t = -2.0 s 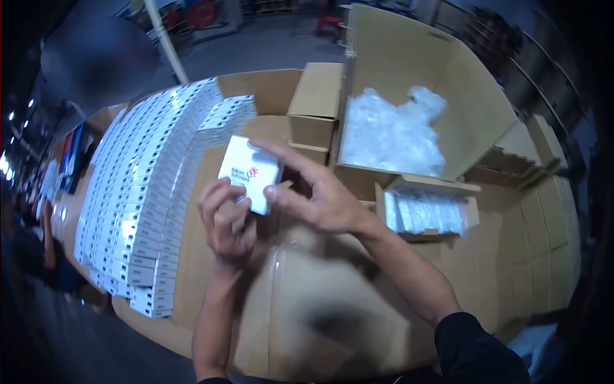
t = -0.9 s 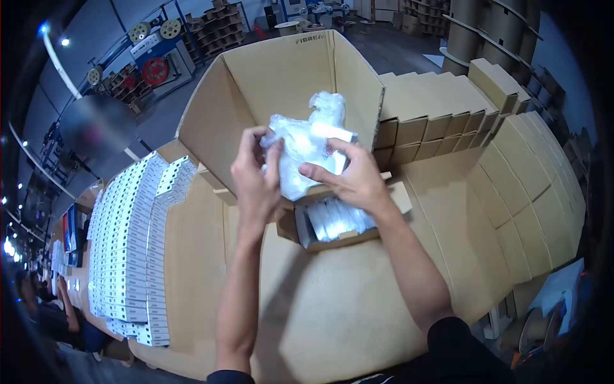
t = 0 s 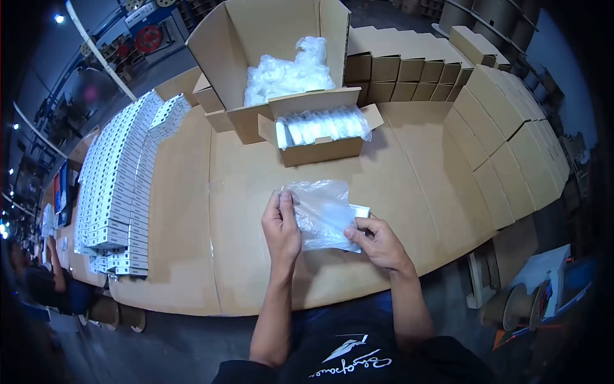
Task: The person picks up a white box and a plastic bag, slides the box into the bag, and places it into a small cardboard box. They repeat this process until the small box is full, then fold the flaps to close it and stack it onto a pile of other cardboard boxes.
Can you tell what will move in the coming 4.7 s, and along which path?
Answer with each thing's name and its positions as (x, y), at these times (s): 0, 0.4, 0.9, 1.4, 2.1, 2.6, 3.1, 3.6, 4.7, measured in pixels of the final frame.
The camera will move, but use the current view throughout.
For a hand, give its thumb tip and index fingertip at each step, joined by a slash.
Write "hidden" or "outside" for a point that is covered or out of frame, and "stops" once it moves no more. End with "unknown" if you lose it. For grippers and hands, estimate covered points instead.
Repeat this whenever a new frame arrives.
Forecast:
small white box with logo: (349, 218) (353, 209) (355, 212) (364, 216) (372, 205) (340, 189) (336, 207) (314, 209) (327, 225)
clear plastic bag: (319, 215) (322, 229) (337, 234) (327, 220) (322, 224) (335, 241) (335, 242) (322, 243) (324, 226)
left hand: (284, 193)/(296, 202) (276, 213)/(278, 210) (331, 227)/(327, 221) (283, 199)/(261, 193) (327, 233)/(318, 220) (335, 246)/(326, 230) (336, 245)/(329, 227) (298, 223)/(310, 223) (309, 227)/(307, 206)
right hand: (343, 232)/(345, 240) (338, 228)/(344, 223) (341, 232)/(346, 225) (353, 231)/(354, 232) (371, 214)/(364, 205) (353, 189)/(368, 173) (343, 195)/(350, 184) (347, 212)/(343, 204) (333, 232)/(334, 215)

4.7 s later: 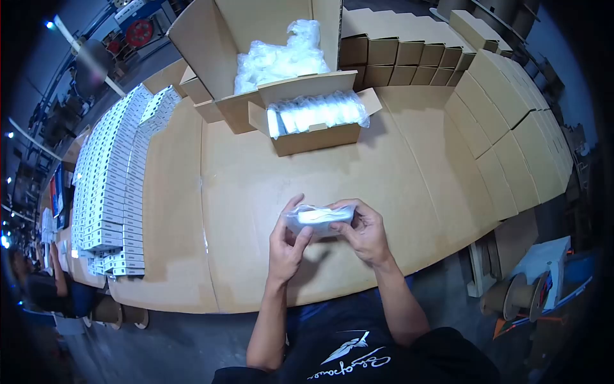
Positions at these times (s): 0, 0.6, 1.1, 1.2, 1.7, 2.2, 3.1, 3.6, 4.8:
small white box with logo: (323, 219) (317, 219) (315, 230) (317, 227) (304, 160) (273, 110) (282, 117) (289, 120) (312, 184)
clear plastic bag: (319, 221) (315, 215) (306, 228) (308, 226) (299, 157) (273, 106) (282, 113) (289, 117) (312, 181)
small brown cardboard box: (315, 119) (315, 119) (315, 119) (315, 119) (315, 119) (312, 116) (310, 112) (314, 117) (344, 178)
left hand: (303, 222)/(301, 199) (294, 212)/(302, 210) (281, 214)/(291, 208) (290, 217)/(292, 200) (284, 193)/(280, 179) (294, 155)/(269, 116) (286, 145)/(269, 110) (265, 123)/(270, 136) (293, 136)/(304, 138)
right hand: (330, 227)/(330, 208) (348, 226)/(348, 221) (336, 232)/(332, 222) (338, 232)/(334, 221) (327, 166)/(327, 150) (282, 124)/(281, 107) (270, 146)/(281, 117) (364, 105)/(364, 106) (385, 203)/(393, 167)

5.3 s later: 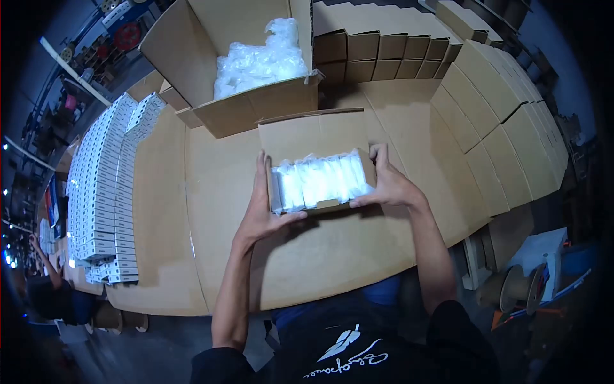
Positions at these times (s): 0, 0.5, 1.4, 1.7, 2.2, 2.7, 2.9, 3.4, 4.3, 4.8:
left hand: (307, 215)/(259, 152) (309, 208)/(281, 141) (314, 201)/(278, 141) (316, 196)/(255, 140) (297, 203)/(284, 184) (304, 218)/(306, 195) (314, 217)/(318, 195) (307, 208)/(315, 194) (314, 199)/(310, 197) (312, 197)/(308, 198)
right hand: (350, 206)/(370, 155) (339, 197)/(366, 158) (333, 208)/(361, 158) (323, 194)/(363, 155) (342, 208)/(350, 196) (339, 212)/(339, 204) (371, 199)/(370, 183) (361, 199)/(353, 186) (335, 193)/(337, 195) (334, 194)/(339, 197)

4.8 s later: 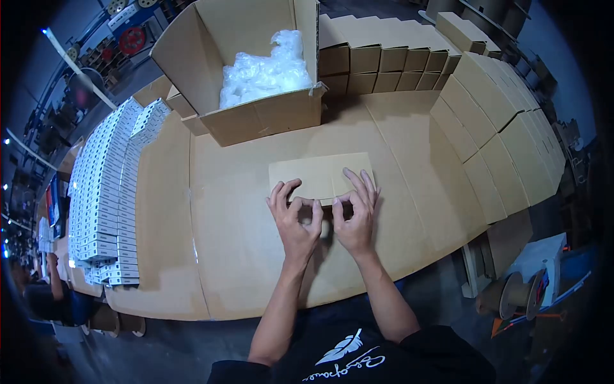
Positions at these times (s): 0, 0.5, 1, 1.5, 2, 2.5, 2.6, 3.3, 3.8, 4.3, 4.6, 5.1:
small brown cardboard box: (321, 180) (321, 180) (319, 178) (372, 149) (446, 135) stops
small brown cardboard box: (460, 32) (460, 32) (460, 32) (460, 32) (460, 32) (460, 32) (460, 32) (460, 32) (461, 33) (467, 31) (472, 4) (405, 111)
left hand: (315, 204)/(311, 206) (316, 205)/(309, 196) (310, 201)/(304, 189) (345, 156)/(354, 144) (431, 119)/(439, 115) (431, 118)/(438, 115) (435, 119)/(436, 117) (456, 54)/(462, 48) (448, 61)/(453, 58) (447, 60)/(454, 56) (451, 7)/(442, 13) (377, 100)/(382, 96)
right hand: (337, 202)/(341, 205) (335, 205)/(342, 199) (342, 198)/(349, 190) (397, 179)/(402, 159) (453, 156)/(462, 144) (454, 157)/(461, 146) (454, 157)/(459, 147) (474, 78)/(470, 76) (469, 44)/(483, 36) (469, 35)/(485, 30) (476, 18)/(496, 12) (435, 140)/(460, 94)

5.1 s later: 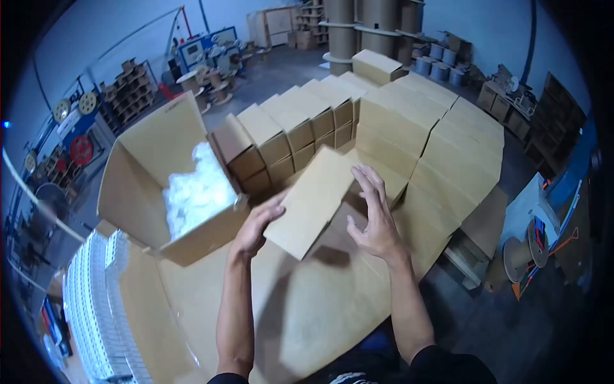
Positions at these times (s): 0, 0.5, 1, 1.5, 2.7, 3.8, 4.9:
small brown cardboard box: (313, 202) (274, 316) (282, 316) (278, 318) (233, 244) stops
small white box with logo: hidden hidden hidden hidden hidden (113, 268) (179, 166)
left hand: (283, 208)/(291, 192) (245, 349)/(218, 302) (275, 351)/(217, 321) (273, 350)/(225, 328) (189, 263)/(185, 248) (115, 274)/(111, 268) (181, 204)/(178, 202)
right hand: (346, 219)/(352, 170) (305, 326)/(291, 292) (305, 286)/(307, 279) (302, 323)/(306, 297) (264, 217)/(260, 204) (134, 261)/(120, 249) (184, 177)/(175, 174)

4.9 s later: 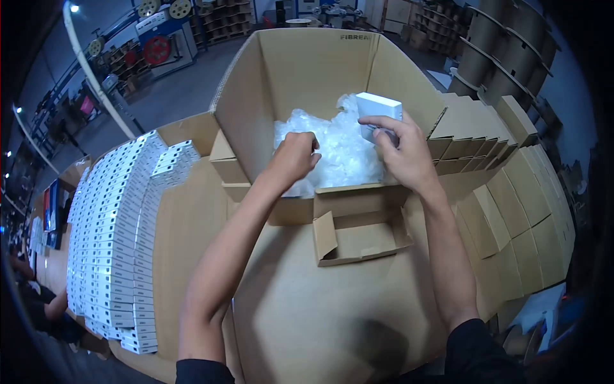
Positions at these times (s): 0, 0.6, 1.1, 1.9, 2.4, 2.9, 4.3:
small white box with logo: (379, 115) (358, 116) (361, 120) (374, 134) (424, 146) (411, 312) (408, 324)
clear plastic bag: (317, 146) (334, 110) (328, 122) (309, 85) (364, 179) (379, 329) (368, 319)
left hand: (318, 153)/(313, 148) (323, 125)/(323, 117) (309, 106)/(311, 111) (290, 85)/(284, 90) (282, 121)/(299, 136) (350, 318)/(353, 314) (356, 331)/(323, 313)
right hand: (380, 132)/(364, 120) (338, 133)/(348, 124) (349, 126)/(351, 133) (359, 129)/(359, 138) (418, 171)/(407, 171) (396, 332)/(398, 322) (396, 337)/(396, 334)

